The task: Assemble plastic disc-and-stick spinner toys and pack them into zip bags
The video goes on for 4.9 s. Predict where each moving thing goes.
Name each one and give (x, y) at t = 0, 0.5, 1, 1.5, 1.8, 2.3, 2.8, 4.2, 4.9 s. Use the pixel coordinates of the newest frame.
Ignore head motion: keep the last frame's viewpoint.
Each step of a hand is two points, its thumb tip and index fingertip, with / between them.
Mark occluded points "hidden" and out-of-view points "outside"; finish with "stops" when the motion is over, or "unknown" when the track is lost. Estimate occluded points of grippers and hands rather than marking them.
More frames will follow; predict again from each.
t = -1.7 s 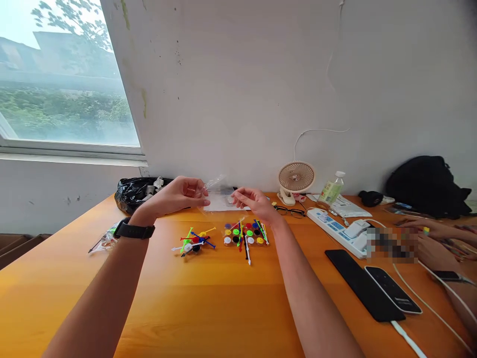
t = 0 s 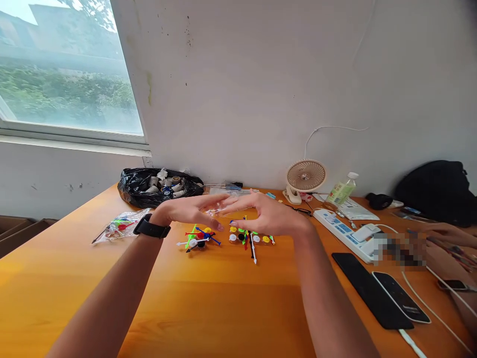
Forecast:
clear zip bag: (222, 204) (190, 192) (198, 191) (196, 192) (207, 197) (195, 197) (191, 199) (207, 205) (191, 198)
blue spinner toy: (206, 236) (206, 236) (202, 234) (217, 214) (233, 190) (194, 199) hidden hidden hidden
black spinner toy: (201, 244) (201, 244) (201, 244) (201, 244) (201, 244) (201, 244) (202, 244) (222, 189) hidden
left hand: (223, 228)/(236, 205) (191, 210)/(194, 183) (206, 208)/(209, 185) (201, 210)/(205, 190) (209, 215)/(216, 191) (198, 212)/(200, 203) (199, 212)/(198, 204) (215, 218)/(217, 210) (201, 209)/(204, 201)
right hand: (235, 226)/(218, 217) (223, 242)/(226, 237) (221, 243)/(220, 242) (228, 208)/(228, 212) (246, 186)/(246, 192) (225, 208)/(228, 209) (217, 245)/(216, 242) (233, 189)/(233, 196) (212, 234)/(211, 237)

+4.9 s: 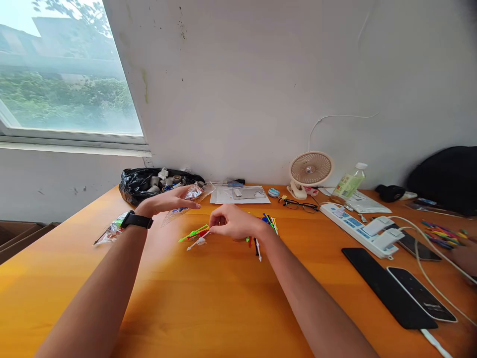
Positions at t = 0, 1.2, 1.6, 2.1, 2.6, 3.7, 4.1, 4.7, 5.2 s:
clear zip bag: (191, 196) (220, 218) (193, 169) (193, 175) (196, 181) (220, 185) (200, 180) (210, 188) (224, 197)
white spinner toy: (200, 240) (223, 205) hidden hidden hidden hidden hidden hidden hidden
red spinner toy: (200, 234) (200, 234) (200, 234) (204, 234) (214, 199) (224, 189) (197, 183) (206, 189) (222, 200)
yellow spinner toy: (210, 228) (210, 228) (210, 228) (210, 228) (210, 228) (210, 228) (210, 228) (230, 174) (234, 188)
left hand: (201, 206)/(204, 198) (222, 210)/(237, 189) (203, 182)/(207, 175) (203, 180)/(201, 175) (210, 197)/(207, 191) (228, 201)/(230, 190) (214, 192)/(211, 186) (219, 203)/(218, 197) (233, 216)/(233, 209)
right hand: (213, 232)/(212, 235) (237, 191)/(235, 196) (242, 184)/(238, 181) (215, 231)/(214, 231) (226, 196)/(227, 198) (251, 166)/(243, 168) (220, 226)/(217, 226) (246, 171)/(242, 173) (240, 181)/(228, 183)

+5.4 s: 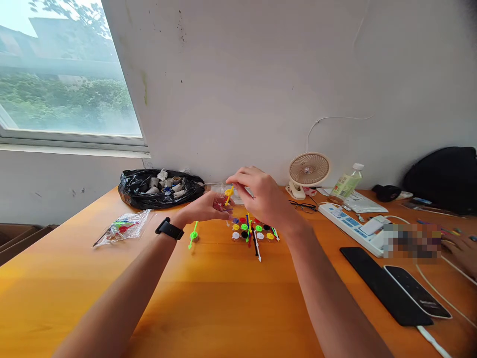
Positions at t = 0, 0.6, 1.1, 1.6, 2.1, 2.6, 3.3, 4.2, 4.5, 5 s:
clear zip bag: (224, 200) (185, 170) (193, 181) (216, 198) (229, 207) (234, 241) (236, 269) (239, 266) (241, 265) (239, 274)
white spinner toy: hidden hidden hidden hidden hidden hidden (238, 284) (243, 282) (245, 282) (244, 292)
red spinner toy: (212, 193) (176, 168) hidden hidden hidden hidden hidden hidden hidden hidden
yellow spinner toy: (230, 193) (190, 168) (192, 182) (214, 199) (228, 207) hidden hidden hidden hidden hidden
green spinner toy: (194, 236) (194, 236) (202, 233) (233, 182) (237, 213) (243, 248) (246, 275) (250, 272) (251, 271) (251, 280)
left hand: (235, 219)/(232, 213) (200, 181)/(199, 174) (207, 192)/(206, 186) (225, 213)/(224, 205) (238, 221)/(236, 211) (249, 256)/(241, 249) (234, 237)/(231, 229) (223, 234)/(229, 234) (233, 240)/(228, 233) (240, 245)/(240, 244)
right hand: (240, 184)/(226, 188) (240, 184)/(232, 186) (211, 229)/(209, 234) (244, 178)/(236, 182) (247, 181)/(242, 176) (261, 217)/(254, 205) (251, 239)/(250, 239) (258, 236)/(254, 241) (257, 233)/(255, 230) (245, 245)/(244, 250)

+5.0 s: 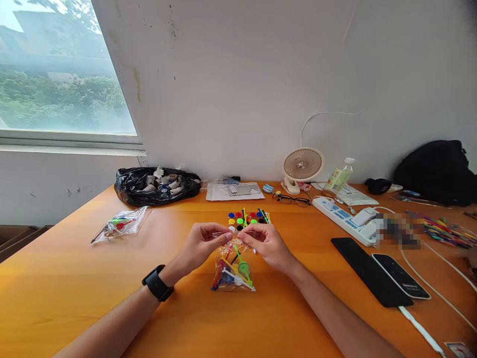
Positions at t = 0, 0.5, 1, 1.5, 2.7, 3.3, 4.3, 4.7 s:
white spinner toy: (238, 280) (239, 272) (238, 274) (239, 280) (236, 267) (235, 267) (238, 266) (239, 274)
green spinner toy: (244, 268) (244, 261) (243, 263) (245, 268) (242, 257) (240, 257) (243, 257) (244, 263)
left hand: (234, 237)/(235, 237) (225, 232)/(225, 231) (227, 234)/(224, 234) (231, 236)/(233, 235) (228, 232)/(228, 237) (225, 234)/(223, 238) (221, 239)/(223, 243) (232, 246)/(229, 250)
right hand: (238, 237)/(238, 242) (247, 232)/(244, 228) (244, 237)/(245, 232) (242, 238)/(244, 241) (246, 231)/(244, 234) (244, 237)/(243, 238) (240, 236)/(242, 244) (240, 240)/(241, 247)

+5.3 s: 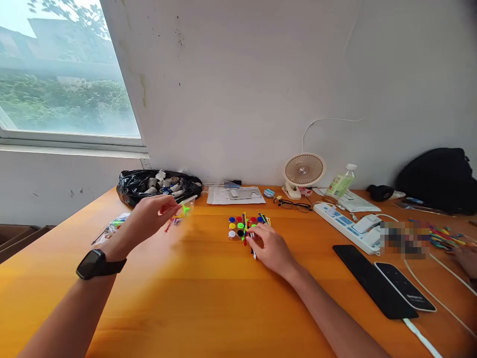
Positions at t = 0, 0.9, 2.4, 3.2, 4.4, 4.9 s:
clear zip bag: (180, 214) (157, 219) stops
green spinner toy: (186, 210) (163, 214) stops
yellow plastic disc: (232, 226) (232, 226) (227, 231) (228, 236) (233, 237) (223, 225)
yellow plastic stick: (245, 221) (245, 221) (236, 225) (236, 235) (231, 247) (223, 223)
left hand: (179, 207)/(174, 214) (227, 226)/(237, 218) (236, 241)/(234, 227) (232, 240)/(236, 232) (233, 238)/(233, 234) (222, 225)/(223, 221)
right hand: (250, 235)/(246, 234) (248, 233)/(244, 229) (253, 224)/(252, 224) (247, 240)/(234, 236) (255, 236)/(252, 212) (254, 229)/(259, 250)

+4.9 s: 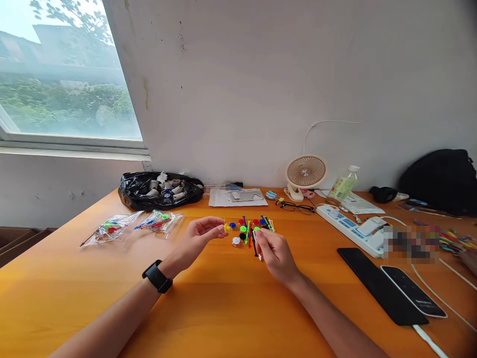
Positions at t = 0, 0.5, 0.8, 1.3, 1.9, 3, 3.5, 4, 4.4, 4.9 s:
yellow plastic disc: (227, 228) (214, 215) (206, 209) (195, 202) (206, 218) hidden hidden hidden hidden hidden
yellow plastic stick: (226, 226) (215, 213) (207, 208) (194, 201) (208, 219) (214, 224) stops
white plastic stick: (257, 248) (257, 246) (257, 246) (258, 246) (255, 242) (249, 226) (240, 228) (233, 245) (238, 241) (239, 243)
left hand: (225, 228)/(225, 224) (211, 216)/(212, 212) (204, 212)/(205, 208) (192, 208)/(192, 201) (198, 207)/(204, 214) (237, 251)/(245, 241) (233, 248)/(235, 245) (240, 248)/(238, 238) (237, 246)/(239, 243) (239, 246)/(241, 244)
right hand: (257, 232)/(262, 254) (258, 237)/(255, 241) (259, 240)/(257, 245) (259, 241)/(259, 246) (261, 243)/(263, 249) (255, 234)/(251, 230) (248, 234)/(248, 233) (245, 242)/(242, 245) (244, 246)/(239, 249) (246, 242)/(242, 246)

